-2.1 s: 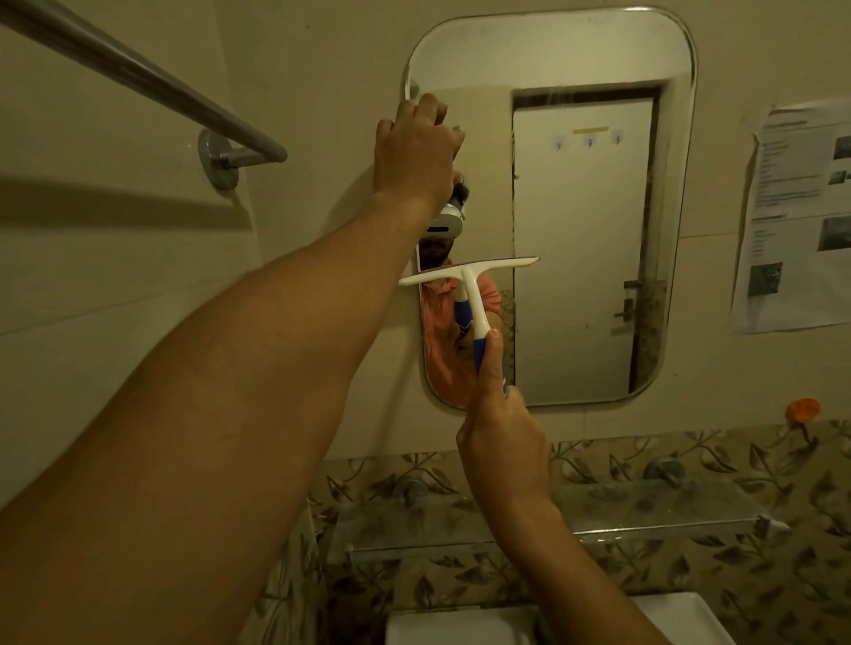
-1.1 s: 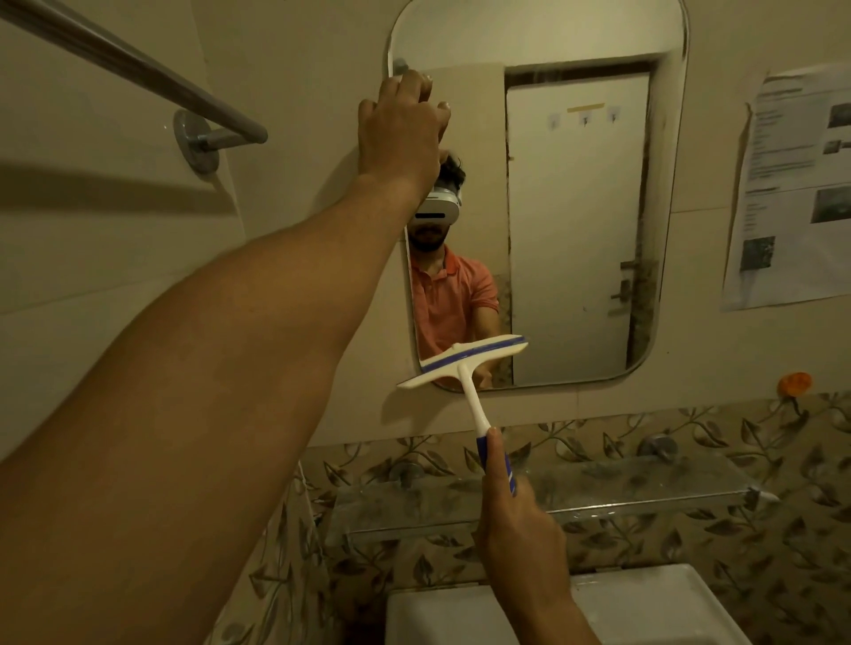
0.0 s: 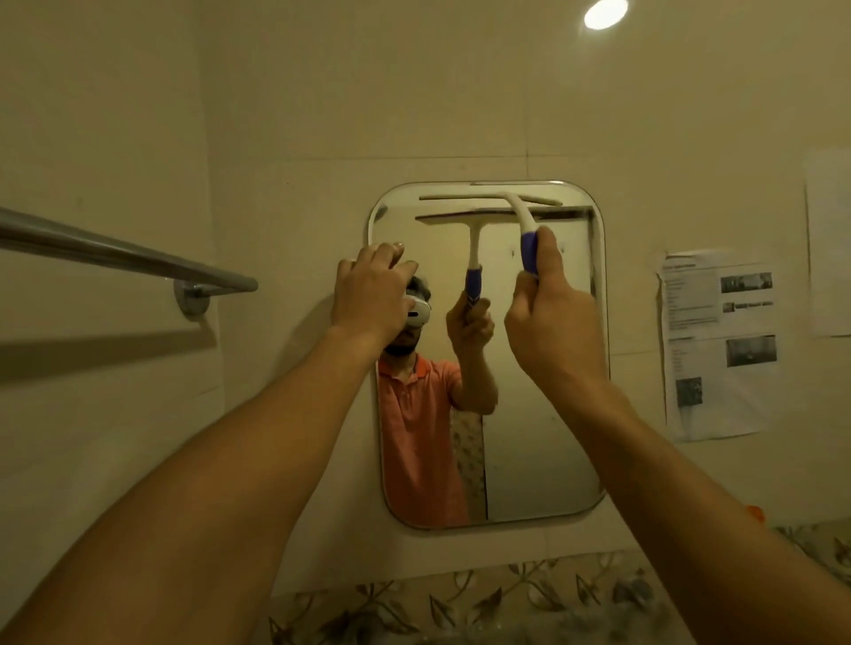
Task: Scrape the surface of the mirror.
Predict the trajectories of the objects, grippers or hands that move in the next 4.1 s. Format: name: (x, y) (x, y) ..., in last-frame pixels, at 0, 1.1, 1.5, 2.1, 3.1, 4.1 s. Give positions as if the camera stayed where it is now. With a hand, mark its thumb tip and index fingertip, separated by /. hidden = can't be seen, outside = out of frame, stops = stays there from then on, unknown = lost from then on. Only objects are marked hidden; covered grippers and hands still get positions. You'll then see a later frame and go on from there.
white and blue squeegee: (525, 221) (504, 240) (513, 283) (519, 348) (534, 458) (537, 503)
left hand: (411, 294)/(410, 254) (407, 302)/(411, 257) (412, 300)/(400, 251) (413, 286)/(409, 254) (438, 314)/(415, 253) (493, 379)/(479, 328)
right hand: (523, 273)/(550, 221) (494, 305)/(530, 246) (504, 342)/(539, 289) (518, 420)/(553, 361) (537, 558)/(568, 491) (538, 613)/(568, 545)

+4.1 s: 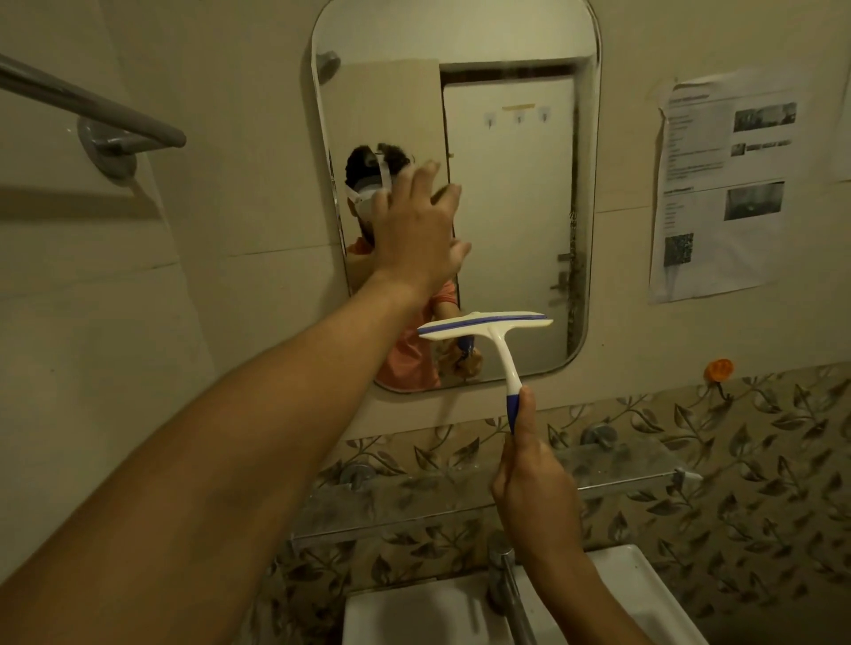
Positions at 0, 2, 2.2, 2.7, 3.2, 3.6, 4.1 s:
white and blue squeegee: (507, 359) (599, 297) (602, 132) outside (576, 45) (585, 38) (597, 103)
left hand: (465, 240)/(449, 184) (468, 269)/(455, 203) (469, 275)/(447, 209) (510, 273)/(493, 200) (491, 281)/(485, 210) stops
right hand: (504, 449)/(534, 392) (606, 365)/(627, 299) (624, 213)/(646, 149) (599, 49)/outside (600, 122)/(621, 48) (619, 105)/(636, 35) (622, 180)/(639, 113)

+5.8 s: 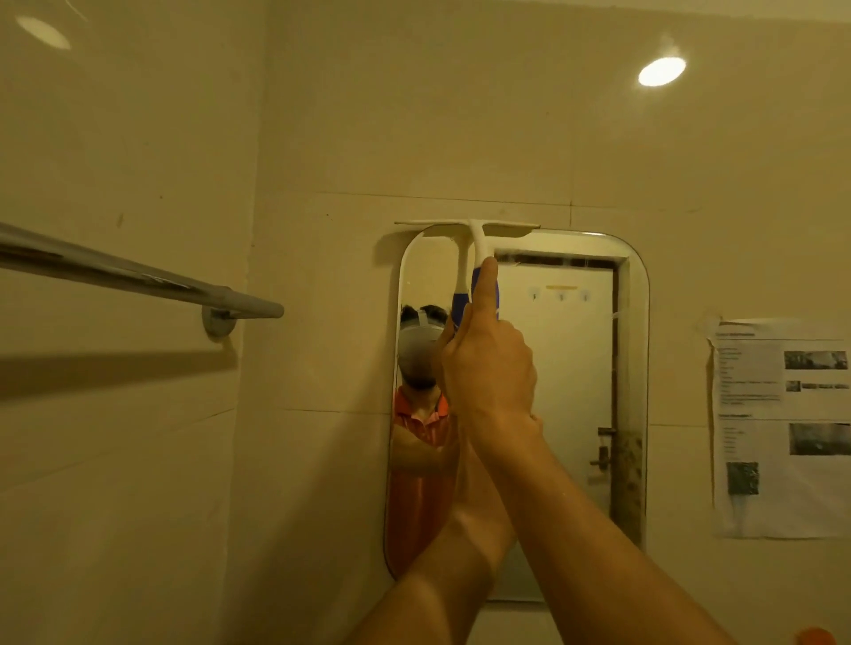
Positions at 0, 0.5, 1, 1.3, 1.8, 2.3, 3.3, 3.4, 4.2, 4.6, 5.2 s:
white and blue squeegee: hidden hidden (529, 260) (511, 277) (475, 346) (469, 374) (458, 426) (472, 404) (468, 405) (464, 476) (462, 436)

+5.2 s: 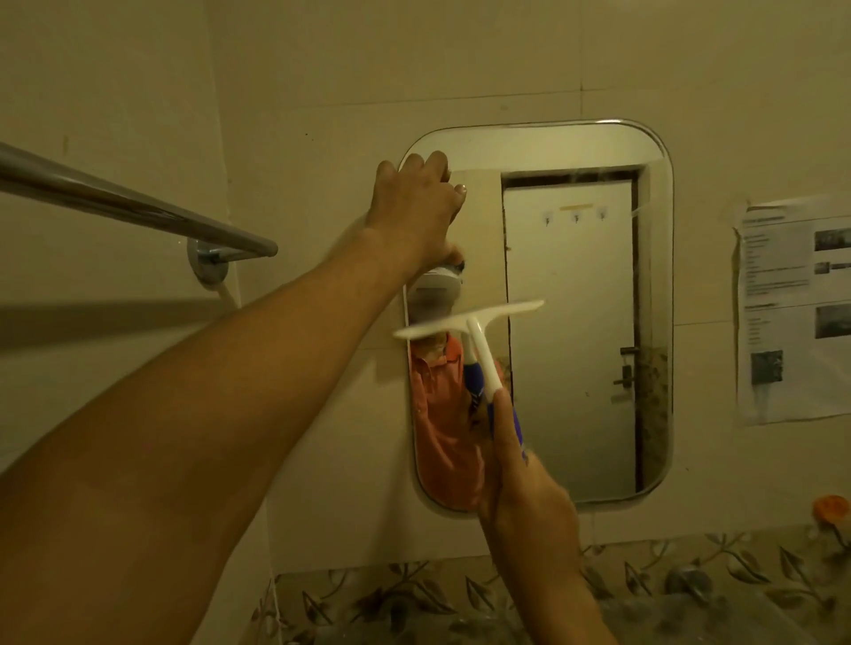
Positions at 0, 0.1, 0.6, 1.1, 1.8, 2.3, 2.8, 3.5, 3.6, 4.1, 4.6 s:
white and blue squeegee: (484, 355) (493, 388) (661, 155) (580, 297) (597, 291) (663, 161) (659, 232) (598, 287) (594, 299) (605, 193) (503, 134)
left hand: (469, 256)/(455, 189) (469, 255)/(456, 188) (471, 251)/(462, 180) (472, 252)/(462, 183) (471, 249)/(463, 180) (468, 246)/(462, 181) (472, 247)/(465, 181) (472, 249)/(462, 181) (471, 248)/(461, 181) (456, 251)/(457, 197) (562, 407)/(542, 336)
right hand: (481, 475)/(501, 400) (489, 513)/(506, 433) (638, 205)/(689, 147) (533, 356)/(587, 309) (555, 348)/(606, 298) (621, 222)/(676, 168) (624, 291)/(678, 237) (549, 361)/(607, 309) (547, 373)/(607, 321) (601, 269)/(631, 197) (537, 205)/(537, 133)

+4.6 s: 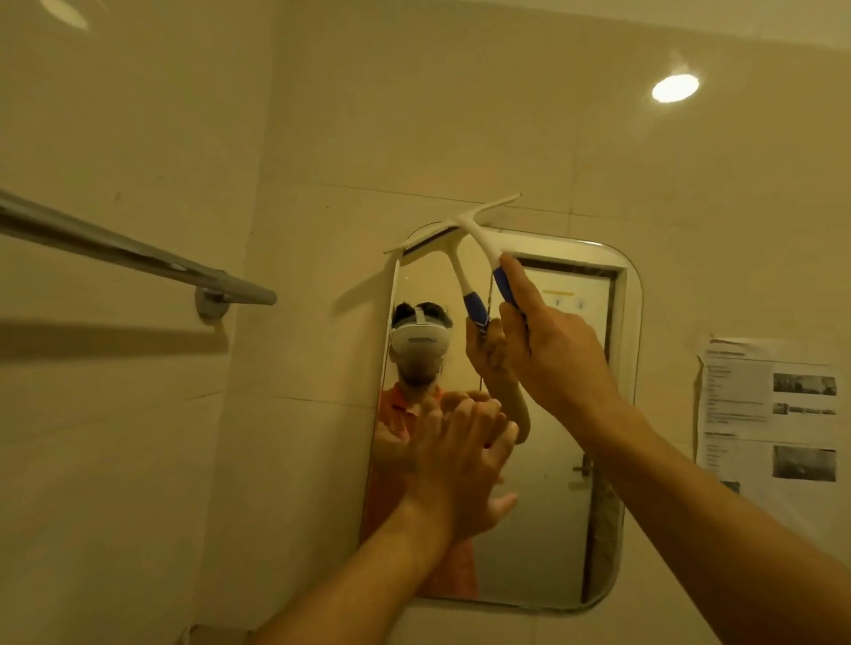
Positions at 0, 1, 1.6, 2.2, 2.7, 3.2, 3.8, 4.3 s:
white and blue squeegee: (485, 245) (524, 349) (509, 260) (530, 380) (515, 257) (556, 400) (467, 293) (496, 405)
left hand: (513, 499)/(504, 424) (509, 522)/(500, 436) (509, 538)/(495, 448) (509, 522)/(498, 443) (468, 501)/(453, 437) (468, 505)/(449, 437) (461, 559)/(449, 480) (458, 556)/(445, 477)
right hand: (506, 309)/(515, 249) (545, 448)/(555, 376) (524, 317)/(541, 260) (557, 465)/(566, 406) (524, 325)/(546, 267) (570, 510)/(585, 437) (485, 368)/(500, 308) (524, 501)/(523, 441)

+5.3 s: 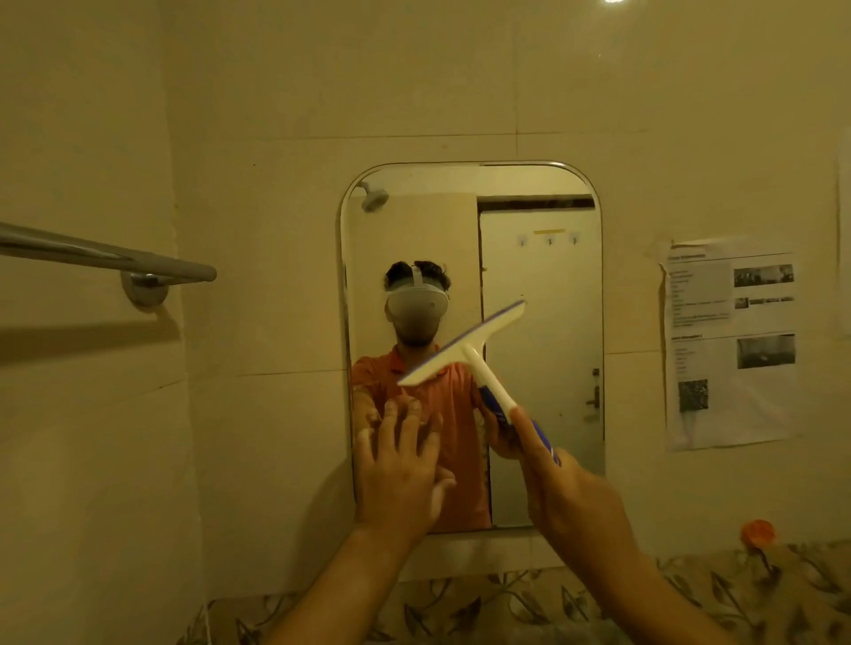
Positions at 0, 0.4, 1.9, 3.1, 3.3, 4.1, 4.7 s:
white and blue squeegee: (488, 379) (590, 235) (582, 319) (549, 341) (509, 420) (511, 273) (519, 402)
right hand: (515, 490)/(518, 411) (578, 299)/(612, 252) (541, 367)/(588, 336) (504, 401)/(548, 359) (464, 500)/(511, 455) (497, 346)/(531, 289) (515, 502)/(540, 440)

